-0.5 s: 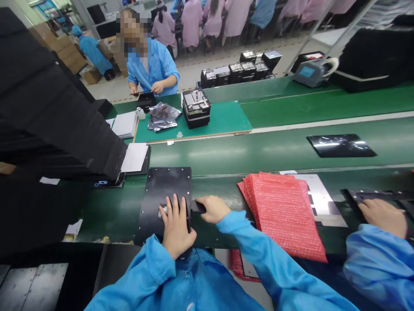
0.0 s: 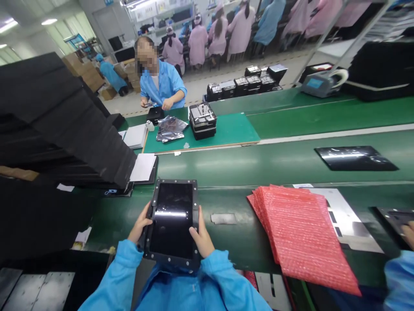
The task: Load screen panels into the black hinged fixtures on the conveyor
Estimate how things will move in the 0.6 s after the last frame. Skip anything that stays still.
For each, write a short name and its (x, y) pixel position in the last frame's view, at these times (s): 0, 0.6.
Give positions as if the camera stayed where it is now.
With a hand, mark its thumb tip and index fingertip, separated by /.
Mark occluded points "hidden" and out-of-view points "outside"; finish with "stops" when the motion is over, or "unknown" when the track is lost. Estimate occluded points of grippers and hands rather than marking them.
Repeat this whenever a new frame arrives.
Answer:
left hand: (152, 216)/(153, 198) (159, 206)/(157, 200)
right hand: (191, 224)/(199, 204) (199, 212)/(193, 208)

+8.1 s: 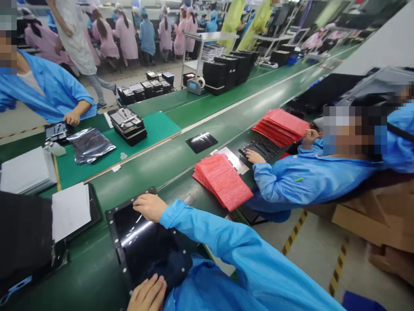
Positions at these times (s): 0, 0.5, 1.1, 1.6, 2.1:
black hinged fixture: (146, 244) (136, 248) (136, 243) (128, 278) (149, 258)
glossy black screen panel: (148, 243) (144, 240) (145, 232) hidden hidden
left hand: (156, 290)/(166, 283) (121, 263)/(119, 243) (112, 266)/(104, 249) outside/(132, 287) outside/(136, 304)
right hand: (137, 209)/(132, 211) (138, 213)/(131, 207) (168, 289)/(157, 265) (138, 287)/(129, 264) (161, 234)/(162, 231)

